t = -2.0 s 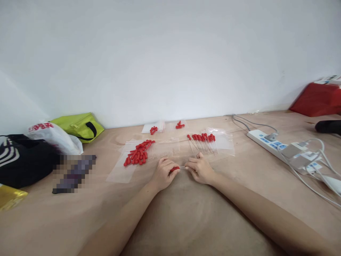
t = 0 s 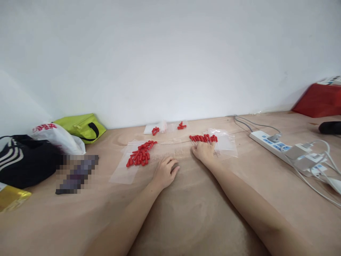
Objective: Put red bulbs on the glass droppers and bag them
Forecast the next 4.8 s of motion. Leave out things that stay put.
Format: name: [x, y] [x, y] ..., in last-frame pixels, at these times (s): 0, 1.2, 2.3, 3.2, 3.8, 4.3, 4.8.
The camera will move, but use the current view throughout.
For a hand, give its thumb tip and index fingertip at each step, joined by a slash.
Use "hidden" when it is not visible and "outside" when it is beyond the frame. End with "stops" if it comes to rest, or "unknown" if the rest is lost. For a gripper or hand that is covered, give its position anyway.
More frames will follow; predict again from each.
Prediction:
red rubber bulb: hidden [159, 145] [176, 166] [176, 169] [173, 168] [174, 171] [173, 167]
clear glass dropper tube: hidden [190, 161] [184, 165] [184, 169] [183, 168] stops
left hand: [178, 167]/[179, 164] [160, 146]/[161, 145] [175, 166]/[179, 165] [180, 170]/[180, 172] [178, 169]/[177, 170] [179, 172]/[178, 172] [178, 169]/[178, 169]
right hand: [196, 147]/[198, 149] [193, 160]/[197, 162] [188, 166]/[185, 167] [187, 168]/[186, 171] [188, 168]/[187, 170] [187, 169]/[187, 173] [184, 170]/[184, 171]

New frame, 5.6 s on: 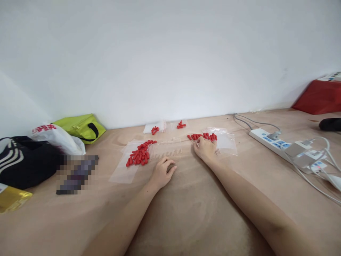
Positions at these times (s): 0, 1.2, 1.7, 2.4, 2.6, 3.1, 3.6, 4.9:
clear plastic bag: [125, 166] [130, 165] [134, 160] [141, 169] [142, 170] [135, 170] stops
pile of red rubber bulbs: [140, 154] [147, 149] [152, 151] [151, 155] stops
red rubber bulb: hidden hidden hidden hidden hidden hidden [171, 162] [174, 169]
clear glass dropper tube: hidden hidden hidden hidden hidden hidden [195, 152] [183, 168]
left hand: [175, 167]/[175, 165] [154, 153]/[151, 146] [144, 144]/[143, 143] [152, 142]/[151, 145] [149, 144]/[150, 145] [161, 154]/[156, 154] [169, 163]/[170, 161] [177, 169]/[180, 171]
right hand: [196, 143]/[197, 143] [193, 154]/[193, 153] [194, 154]/[193, 154] [194, 154]/[193, 153] [193, 154]/[193, 153] [193, 153]/[194, 151] [200, 158]/[194, 154] [189, 166]/[183, 167]

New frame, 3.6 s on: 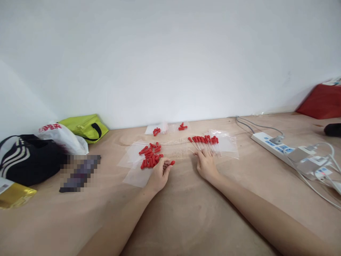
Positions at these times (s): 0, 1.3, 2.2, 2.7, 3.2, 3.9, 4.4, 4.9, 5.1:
red rubber bulb: [172, 164] [174, 171] [173, 169] [190, 140] stops
clear glass dropper tube: [196, 154] [184, 170] [182, 169] [194, 145] hidden hidden hidden hidden hidden
red rubber bulb: hidden hidden hidden hidden hidden hidden [169, 160] [174, 166] [175, 166]
clear glass dropper tube: hidden hidden hidden hidden hidden hidden [187, 149] [187, 163] [185, 165]
left hand: [170, 165]/[171, 163] [178, 170]/[180, 173] [177, 170]/[180, 169] [176, 170]/[179, 166] [176, 170]/[178, 169] [163, 159]/[159, 160] [167, 161]/[168, 161] [174, 168]/[174, 168] [176, 168]/[174, 171]
right hand: [201, 160]/[195, 156] [190, 168]/[184, 169] [185, 170]/[184, 171] [196, 144]/[197, 145] [195, 145]/[200, 150] [187, 147]/[190, 150] [190, 151]/[191, 153] [194, 165]/[188, 164] [192, 166]/[187, 167]

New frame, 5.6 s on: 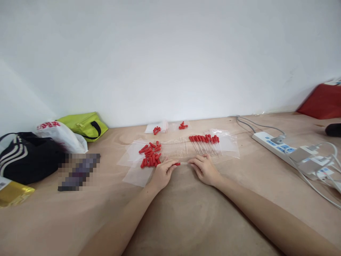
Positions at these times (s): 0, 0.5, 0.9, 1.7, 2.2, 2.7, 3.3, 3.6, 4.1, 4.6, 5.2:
red rubber bulb: [176, 164] [176, 167] [176, 168] [177, 171] [176, 165] [194, 136] [191, 139] stops
clear glass dropper tube: hidden hidden hidden hidden hidden hidden hidden hidden [186, 153] [187, 164] [184, 163]
left hand: [175, 165]/[180, 164] [179, 168]/[182, 168] [178, 168]/[180, 170] [180, 171]/[181, 173] [176, 165]/[179, 164] [184, 178]/[187, 166] [179, 169]/[179, 163] [160, 157]/[159, 156] [158, 156]/[159, 156] [178, 170]/[178, 166] [176, 165]/[178, 166]
right hand: [193, 165]/[188, 165] [191, 166]/[185, 166] [195, 165]/[184, 165] [188, 170]/[186, 172] [188, 166]/[187, 168] [199, 141]/[199, 141] [186, 147]/[189, 150] [186, 147]/[189, 150] [186, 153]/[189, 156] [191, 166]/[194, 163] [189, 163]/[190, 164]

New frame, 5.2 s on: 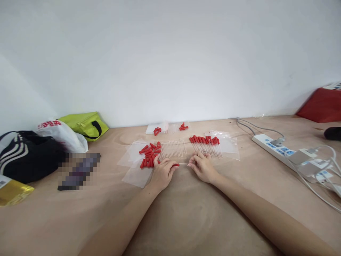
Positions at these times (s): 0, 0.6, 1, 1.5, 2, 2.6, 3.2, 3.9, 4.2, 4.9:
red rubber bulb: [176, 165] [176, 168] [178, 171] [176, 167] [174, 171] [177, 170] [188, 140] stops
left hand: [177, 166]/[179, 167] [179, 169]/[181, 169] [181, 171]/[183, 173] [179, 169]/[180, 168] [180, 171]/[179, 173] [180, 171]/[181, 172] [177, 168]/[180, 166] [174, 166]/[174, 164] [165, 163]/[160, 160] [163, 160]/[164, 162]
right hand: [190, 164]/[190, 165] [189, 167]/[188, 169] [188, 168]/[186, 171] [187, 166]/[185, 170] [188, 168]/[187, 171] [185, 170]/[187, 171] [191, 145]/[192, 145] [186, 147]/[189, 149] [188, 148]/[190, 149] [191, 150]/[194, 151]

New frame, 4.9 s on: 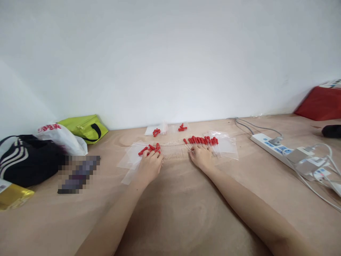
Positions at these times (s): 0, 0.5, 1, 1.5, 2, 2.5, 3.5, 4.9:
red rubber bulb: hidden [180, 170] [177, 166] [177, 170] [178, 173] [179, 176] [188, 140] [188, 141]
clear glass dropper tube: hidden [189, 154] [186, 164] [186, 168] [186, 171] [186, 174] [192, 146] hidden
left hand: [162, 161]/[163, 163] [180, 175]/[183, 172] [176, 167]/[180, 167] [180, 171]/[181, 172] [181, 173]/[180, 175] [182, 176]/[181, 178] [179, 172]/[181, 171] [157, 156]/[156, 155]
right hand: [190, 151]/[193, 151] [194, 155]/[197, 157] [194, 165]/[188, 164] [193, 167]/[186, 167] [192, 169]/[188, 172] [189, 172]/[188, 177] [193, 146]/[195, 150] [184, 150]/[186, 152]

